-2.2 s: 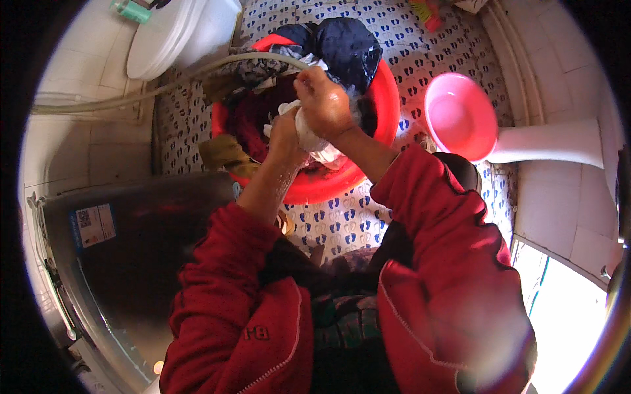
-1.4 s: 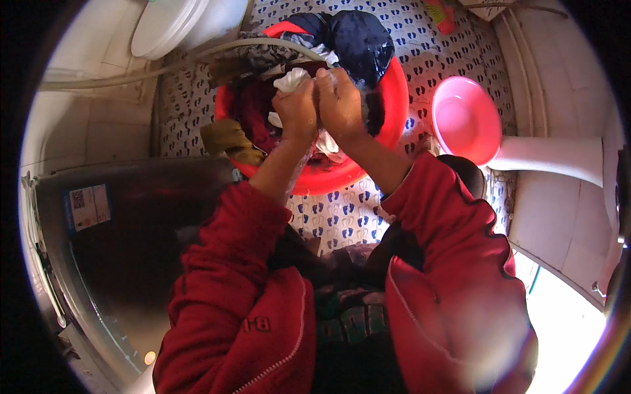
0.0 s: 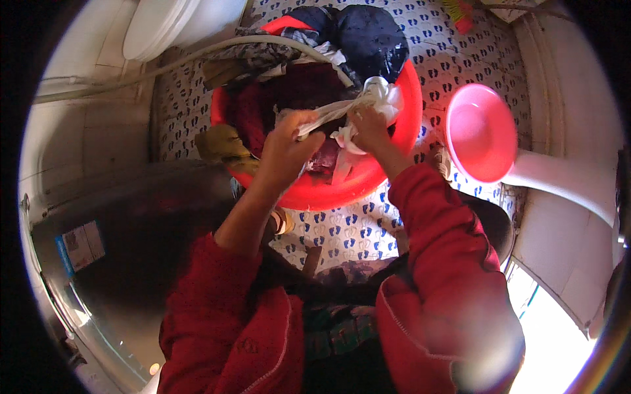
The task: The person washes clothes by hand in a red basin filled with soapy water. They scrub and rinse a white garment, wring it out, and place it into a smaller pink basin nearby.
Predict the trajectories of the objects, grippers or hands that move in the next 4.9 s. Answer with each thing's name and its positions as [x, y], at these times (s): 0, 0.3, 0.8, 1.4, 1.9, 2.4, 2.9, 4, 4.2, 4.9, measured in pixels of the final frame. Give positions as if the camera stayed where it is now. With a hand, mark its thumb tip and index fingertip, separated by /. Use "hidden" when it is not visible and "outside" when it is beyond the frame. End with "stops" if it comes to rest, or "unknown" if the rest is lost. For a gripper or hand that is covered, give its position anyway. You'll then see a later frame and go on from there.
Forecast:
large white garment: [360, 106] [349, 116] [359, 106] [391, 56] [350, 110] [356, 125] [342, 53] [328, 89] [294, 122] [332, 109]
left hand: [321, 137]/[314, 120] [307, 166]/[305, 138] [300, 145]/[296, 123] [285, 136]/[282, 117] [291, 169]/[289, 144] [312, 157]/[310, 133] [368, 104]/[352, 74] [298, 110]/[319, 109] [274, 93]/[317, 99] [287, 93]/[321, 74]
right hand: [352, 132]/[352, 116] [349, 142]/[345, 128] [368, 97]/[362, 83] outside [358, 124]/[357, 109] [358, 111]/[360, 107] outside [324, 75]/[320, 61] [271, 174]/[265, 146] [350, 65]/[353, 62]

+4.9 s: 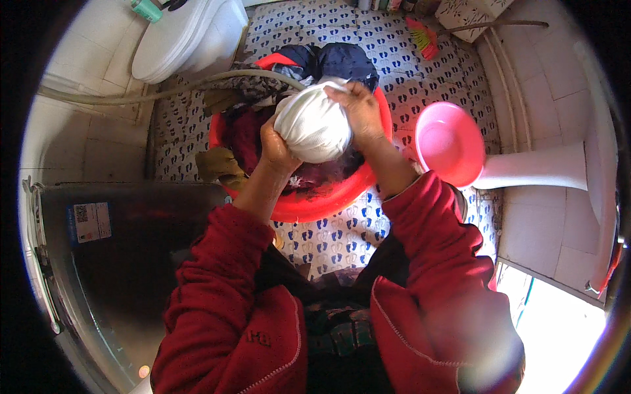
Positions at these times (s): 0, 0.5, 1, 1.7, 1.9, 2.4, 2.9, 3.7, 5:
large white garment: [314, 122] [313, 117] [313, 125] [302, 121] [316, 108] [296, 133] [343, 161] [272, 133] [337, 152]
left hand: [280, 110]/[305, 96] [271, 107]/[309, 104] [293, 115]/[311, 107] [283, 120]/[292, 94] [273, 112]/[307, 99] [278, 113]/[285, 105] [348, 162]/[343, 155] [244, 117]/[251, 108] [338, 168]/[327, 149]
right hand: [326, 87]/[328, 86] [318, 87]/[320, 87] [311, 97]/[319, 83] [326, 105]/[308, 104] [330, 94]/[337, 85] [301, 121]/[301, 111] [310, 154]/[308, 148] [297, 113]/[272, 115] [325, 146]/[322, 141]

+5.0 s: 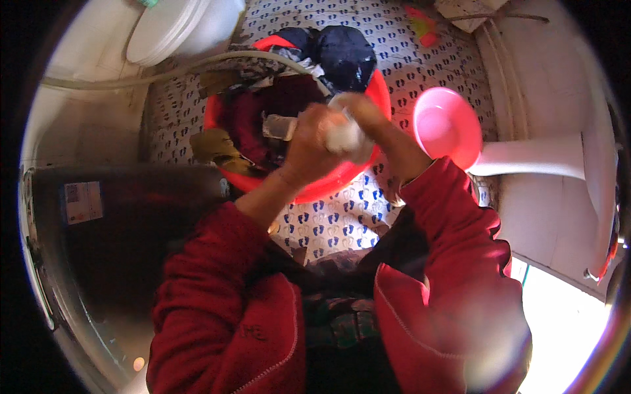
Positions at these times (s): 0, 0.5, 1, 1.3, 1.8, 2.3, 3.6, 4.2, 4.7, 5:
large white garment: [342, 131] [468, 125] [438, 122] stops
small white sock-like garment: [314, 71] [314, 71] [314, 71] [314, 71] [275, 63] [244, 82] outside [328, 121] [347, 126] [340, 136]
left hand: [349, 141]/[339, 121] [330, 151]/[332, 140] [320, 185]/[322, 171] [301, 201]/[314, 177] [293, 194]/[305, 168] [303, 185]/[304, 168] [261, 149]/[261, 133] [260, 170]/[262, 146] [263, 170]/[268, 150] [254, 159]/[256, 144]
right hand: [333, 122]/[330, 117] [463, 104]/[467, 97] [355, 119]/[351, 113] [295, 85]/[293, 84] [302, 88]/[304, 84] [292, 54]/[298, 51] unknown

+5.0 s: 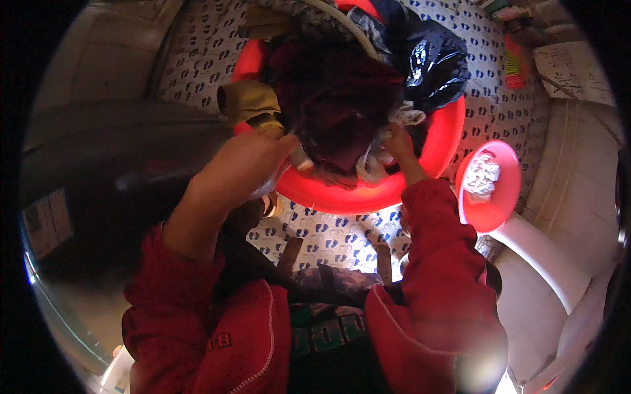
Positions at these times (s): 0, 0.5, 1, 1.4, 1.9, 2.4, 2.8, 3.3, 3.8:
small white sock-like garment: [383, 148] [408, 135] [382, 136] [373, 143] [373, 143] [373, 143] [387, 144] [400, 151] [362, 146]
soap bar in a mesh bag: [301, 160] hidden hidden hidden [307, 172] [411, 129] [466, 167] [432, 183] [382, 213]
left hand: [279, 167]/[287, 145] [302, 184]/[300, 160] [280, 188]/[288, 162] [279, 164]/[281, 136] [287, 170]/[293, 138] [334, 130]/[332, 127] [377, 142]/[367, 141] [377, 89]/[402, 88] [306, 58]/[360, 60]
right hand: [384, 136]/[386, 127] [445, 147]/[456, 131] [369, 148]/[381, 131] [288, 153]/[287, 138] [298, 161]/[292, 146] [434, 121]/[409, 102] [499, 164]/[477, 136] [454, 174]/[432, 149] [396, 209]/[374, 177]

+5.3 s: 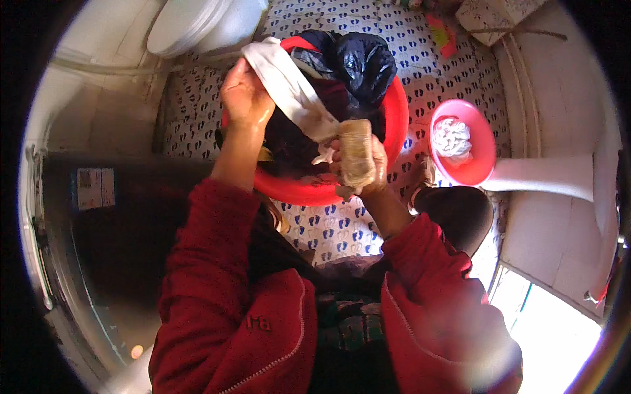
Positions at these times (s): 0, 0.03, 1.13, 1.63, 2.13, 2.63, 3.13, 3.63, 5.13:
small white sock-like garment: [289, 91] [291, 93] [303, 128] [314, 138] [317, 164] [321, 164] [322, 146] [318, 155] [316, 167]
soap bar in a mesh bag: [356, 153] [360, 152] [331, 176] [331, 145] [312, 136] [319, 127] [312, 169] [347, 173] [317, 150]
left hand: [241, 60]/[262, 45] [248, 69]/[265, 55] [282, 112]/[317, 105] [287, 128]/[320, 106] [281, 137]/[322, 118] [287, 141]/[324, 124] [283, 146]/[324, 131] [298, 153]/[312, 139] [327, 143]/[330, 125]
right hand: [378, 134]/[339, 131] [377, 136]/[339, 133] [345, 157]/[311, 166] [323, 137]/[321, 122] [311, 155]/[306, 116] [309, 145]/[321, 112] [305, 183]/[309, 146] [350, 156]/[334, 158] [317, 171]/[315, 135]

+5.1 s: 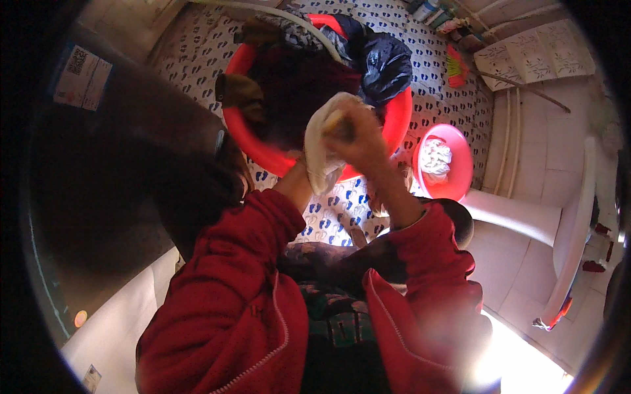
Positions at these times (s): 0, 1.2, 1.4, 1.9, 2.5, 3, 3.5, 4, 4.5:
small white sock-like garment: [321, 143] [335, 151] [329, 144] [316, 161] [319, 164] [334, 143] [332, 145] [324, 136] [335, 143]
soap bar in a mesh bag: [337, 125] [376, 127] [369, 153] [350, 170] [360, 141] [307, 167] stops
left hand: [341, 123]/[347, 108] [357, 144]/[360, 123] [345, 131]/[352, 119] [321, 132]/[341, 136] [295, 124]/[335, 121] [292, 121]/[335, 119] [287, 120]/[321, 119] [299, 132]/[325, 136] [300, 127]/[337, 133]
right hand: [330, 146]/[341, 111] [371, 118]/[366, 104] [385, 141]/[358, 130] [356, 155]/[329, 151] [341, 152]/[350, 122] [308, 160]/[321, 130] [296, 178]/[311, 142] [309, 167]/[325, 138] [304, 175]/[321, 144]

